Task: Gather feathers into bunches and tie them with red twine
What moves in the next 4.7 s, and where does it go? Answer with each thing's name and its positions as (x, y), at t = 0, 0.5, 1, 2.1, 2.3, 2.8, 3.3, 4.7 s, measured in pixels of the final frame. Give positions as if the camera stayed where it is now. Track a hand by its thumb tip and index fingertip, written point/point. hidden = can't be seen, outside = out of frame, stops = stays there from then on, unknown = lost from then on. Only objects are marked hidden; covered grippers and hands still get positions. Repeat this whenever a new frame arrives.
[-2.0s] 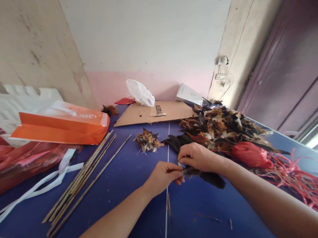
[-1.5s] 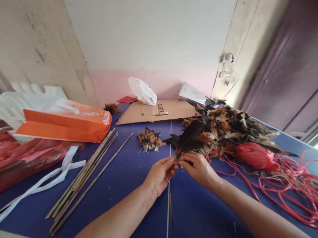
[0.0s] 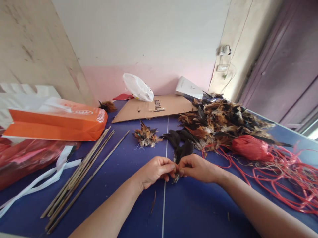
bunch of dark brown-black feathers: (183, 155) (182, 155) (183, 153) (183, 153) (183, 153) (183, 153) (182, 152) (177, 147)
left hand: (177, 166)/(178, 170) (182, 172)/(181, 173) (180, 171)/(177, 171) (177, 168)/(182, 171) (176, 168)/(179, 171) (174, 165)/(178, 169) (172, 165)/(173, 167) (173, 159)/(173, 164)
right hand: (182, 171)/(181, 175) (180, 174)/(182, 178) (182, 170)/(175, 165) (180, 169)/(175, 169) (180, 171)/(176, 170) (179, 167)/(179, 168) (181, 173)/(183, 172) (182, 171)/(181, 170)

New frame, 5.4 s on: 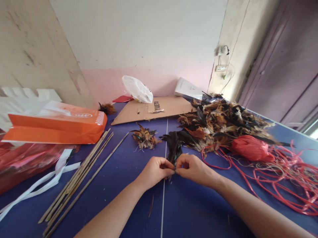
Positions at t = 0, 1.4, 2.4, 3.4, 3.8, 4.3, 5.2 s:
bunch of dark brown-black feathers: (173, 149) (171, 148) (152, 127) (149, 133) stops
bunch of glossy green-black feathers: (172, 140) (172, 140) (172, 140) (170, 144) (174, 143) (165, 140) (173, 138)
left hand: (175, 172)/(174, 170) (174, 172)/(174, 170) (152, 145)/(151, 147) (167, 159)/(165, 163) (177, 162)/(175, 168) (178, 167)/(176, 170) (176, 163)/(175, 162)
right hand: (179, 171)/(178, 172) (182, 168)/(172, 167) (180, 161)/(173, 153) (178, 158)/(176, 161) (176, 156)/(178, 159) (173, 159)/(176, 163) (176, 157)/(179, 158)

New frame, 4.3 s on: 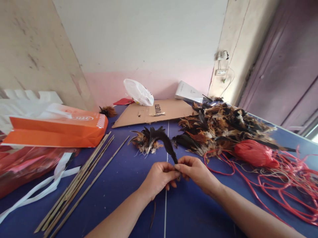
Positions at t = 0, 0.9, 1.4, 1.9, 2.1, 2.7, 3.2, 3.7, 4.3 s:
bunch of glossy green-black feathers: (168, 144) (176, 142) (177, 150) (179, 149) (179, 147) (179, 148) (180, 154) (180, 146) (180, 148)
left hand: (181, 172)/(179, 175) (179, 168)/(178, 168) (179, 170)/(178, 169) (175, 165)/(175, 165) (175, 166)/(174, 164) (176, 169)/(175, 167) (171, 162)/(171, 161) (178, 167)/(177, 168) (178, 171)/(178, 172)

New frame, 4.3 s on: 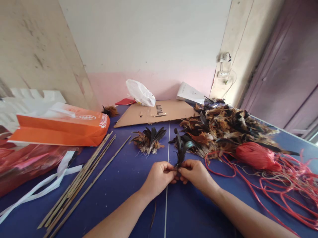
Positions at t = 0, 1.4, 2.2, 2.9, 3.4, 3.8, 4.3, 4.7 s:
bunch of glossy green-black feathers: (181, 149) (179, 145) (191, 157) (184, 151) (187, 150) (186, 149) (186, 148) (181, 149)
left hand: (179, 171)/(179, 173) (180, 170)/(179, 171) (168, 158)/(169, 160) (179, 169)/(180, 173) (180, 169)/(184, 176) (176, 165)/(180, 171) (176, 165)/(177, 166) (181, 176)/(179, 170)
right hand: (179, 170)/(179, 172) (180, 169)/(179, 171) (181, 161)/(184, 171) (179, 167)/(179, 171) (180, 163)/(184, 170) (179, 164)/(184, 170) (180, 164)/(183, 170) (178, 170)/(176, 173)

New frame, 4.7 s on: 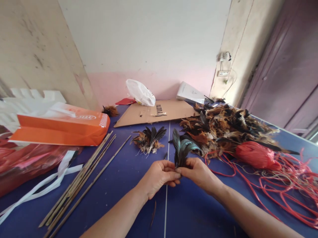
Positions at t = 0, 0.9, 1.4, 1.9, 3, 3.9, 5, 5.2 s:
bunch of glossy green-black feathers: (181, 149) (167, 144) (173, 146) (183, 148) (162, 141) (162, 142) (165, 145) (165, 145)
long curved black feathers: hidden hidden hidden hidden (189, 140) (188, 143) (163, 140) (162, 140)
left hand: (181, 175)/(179, 170) (172, 161)/(173, 162) (177, 165)/(178, 169) (183, 171)/(183, 175) (171, 159)/(173, 160) (172, 160)/(173, 161) (175, 162)/(177, 162) (175, 162)/(177, 163)
right hand: (178, 169)/(176, 172) (175, 173)/(175, 164) (175, 173)/(177, 169) (179, 163)/(180, 170) (204, 151)/(203, 153) (202, 150)/(202, 152) (177, 159)/(177, 164) (176, 161)/(176, 166)

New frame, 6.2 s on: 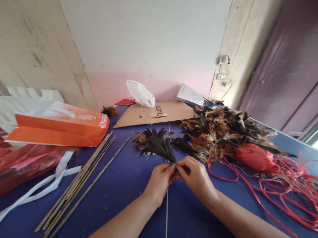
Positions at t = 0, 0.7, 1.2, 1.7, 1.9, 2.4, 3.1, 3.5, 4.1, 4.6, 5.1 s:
bunch of glossy green-black feathers: (161, 146) (165, 142) (171, 140) (173, 140) (173, 142) (164, 139) (163, 142) (167, 145) (175, 146) (177, 144) (183, 146)
small green-black feather tuft: hidden hidden hidden hidden hidden hidden (199, 135) (180, 145) (186, 146) hidden hidden
left hand: (178, 163)/(183, 165) (175, 161)/(179, 159) (177, 164)/(183, 171) (179, 163)/(183, 166) (178, 164)/(180, 169) (172, 160)/(173, 166) (172, 160)/(173, 165) (176, 163)/(176, 170) (179, 165)/(180, 172) (181, 168)/(181, 174) (183, 172)/(185, 176)
right hand: (181, 166)/(178, 168) (177, 165)/(178, 167) (177, 165)/(175, 172) (175, 172)/(175, 180) (176, 174)/(177, 180) (184, 163)/(183, 165) (201, 142)/(202, 144) (184, 155)/(185, 158) (180, 160)/(181, 164) (179, 164)/(181, 166) (180, 163)/(184, 171)

